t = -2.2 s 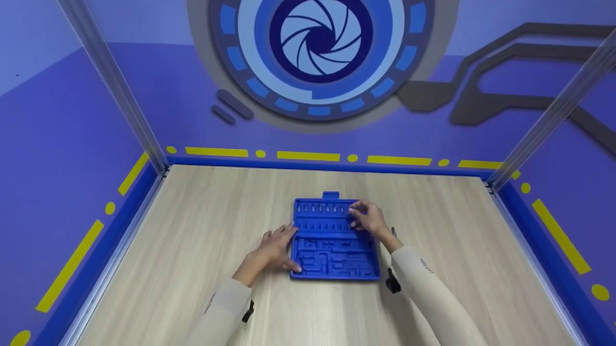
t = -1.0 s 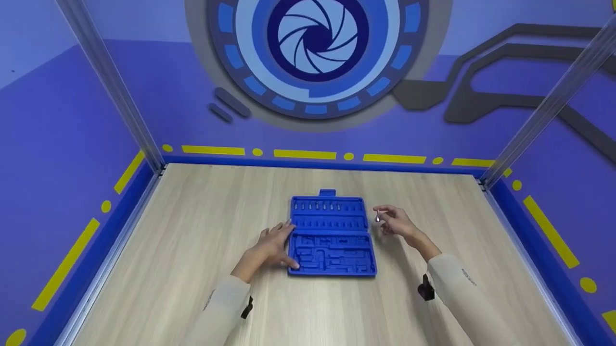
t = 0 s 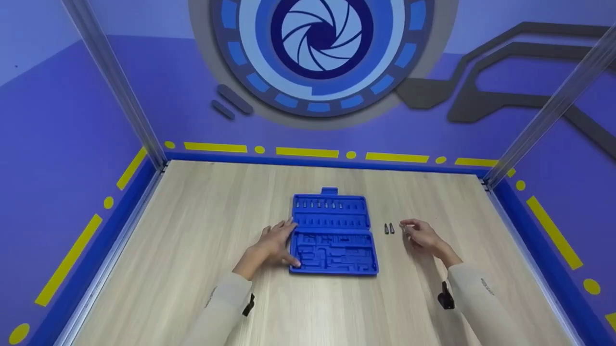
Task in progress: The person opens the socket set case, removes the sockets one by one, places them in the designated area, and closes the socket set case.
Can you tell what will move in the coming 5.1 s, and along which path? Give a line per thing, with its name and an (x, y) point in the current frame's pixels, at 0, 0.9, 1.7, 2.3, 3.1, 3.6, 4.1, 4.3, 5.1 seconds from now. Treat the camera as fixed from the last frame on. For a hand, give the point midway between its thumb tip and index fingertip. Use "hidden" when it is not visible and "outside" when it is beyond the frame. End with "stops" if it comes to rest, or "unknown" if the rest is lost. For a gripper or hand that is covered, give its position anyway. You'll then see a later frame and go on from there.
right hand: (406, 229) (400, 230) (398, 231) (383, 211) (344, 208) stops

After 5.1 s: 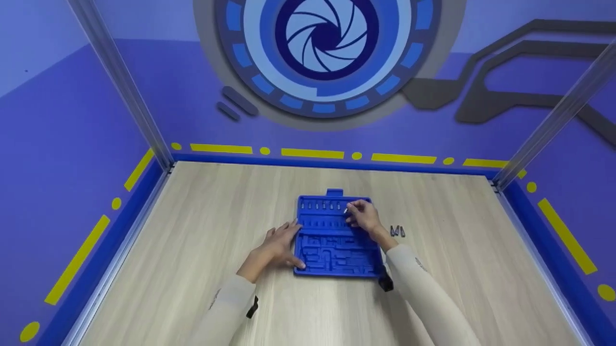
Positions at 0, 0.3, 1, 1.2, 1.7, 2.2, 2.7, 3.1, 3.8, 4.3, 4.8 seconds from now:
small metal bit socket: (346, 210) (355, 213) (393, 220) (403, 223) (414, 230) (412, 233) stops
right hand: (352, 209) (360, 212) (395, 218) (406, 220) (419, 233) (413, 237) (409, 237) (409, 235) (408, 228) (374, 216) (343, 212)

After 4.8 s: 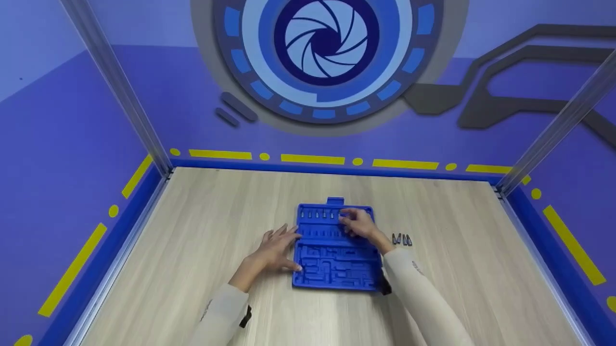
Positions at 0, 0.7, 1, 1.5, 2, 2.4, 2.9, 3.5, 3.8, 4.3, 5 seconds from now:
small metal bit socket: (339, 215) (339, 213) (339, 213) (341, 217) (347, 223) (354, 226) (367, 227) (392, 232) (409, 234) (425, 243) (415, 241)
right hand: (344, 219) (343, 217) (343, 216) (343, 218) (351, 222) (357, 223) (370, 229) (393, 234) (411, 237) (426, 247) (415, 245)

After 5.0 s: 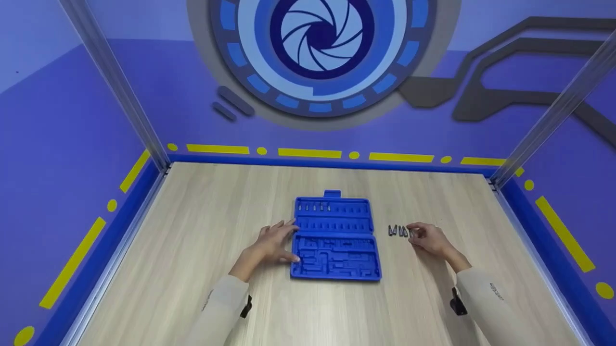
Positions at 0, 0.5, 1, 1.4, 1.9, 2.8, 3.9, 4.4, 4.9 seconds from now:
right hand: (411, 236) (409, 236) (413, 236) (410, 232) (385, 228) (347, 221) (332, 209) stops

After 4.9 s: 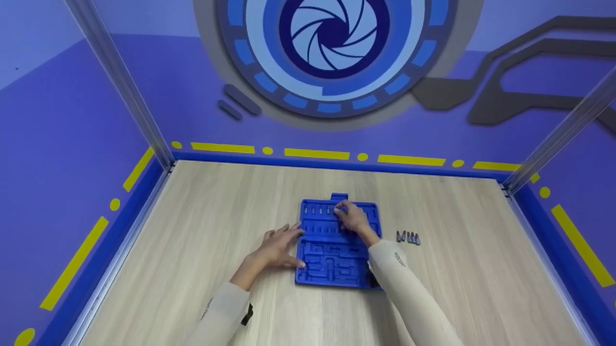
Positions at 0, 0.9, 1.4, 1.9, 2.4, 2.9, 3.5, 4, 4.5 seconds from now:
small metal bit socket: (336, 210) (341, 222) (352, 220) (367, 223) (402, 225) (431, 233) (437, 239) (433, 247) (425, 242)
right hand: (339, 213) (344, 220) (356, 218) (370, 222) (404, 226) (433, 235) (438, 241) (433, 250) (425, 245)

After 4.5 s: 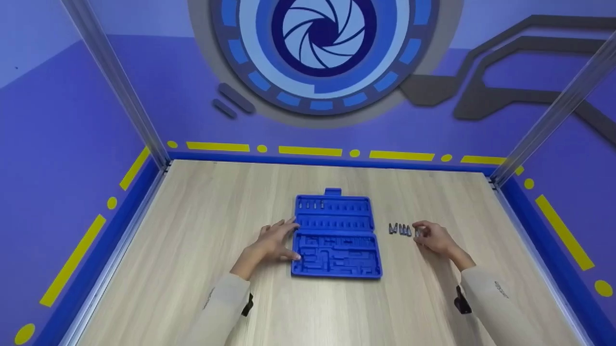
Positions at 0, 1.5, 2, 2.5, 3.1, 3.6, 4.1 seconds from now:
right hand: (416, 236) (379, 215) (336, 205) (326, 207) stops

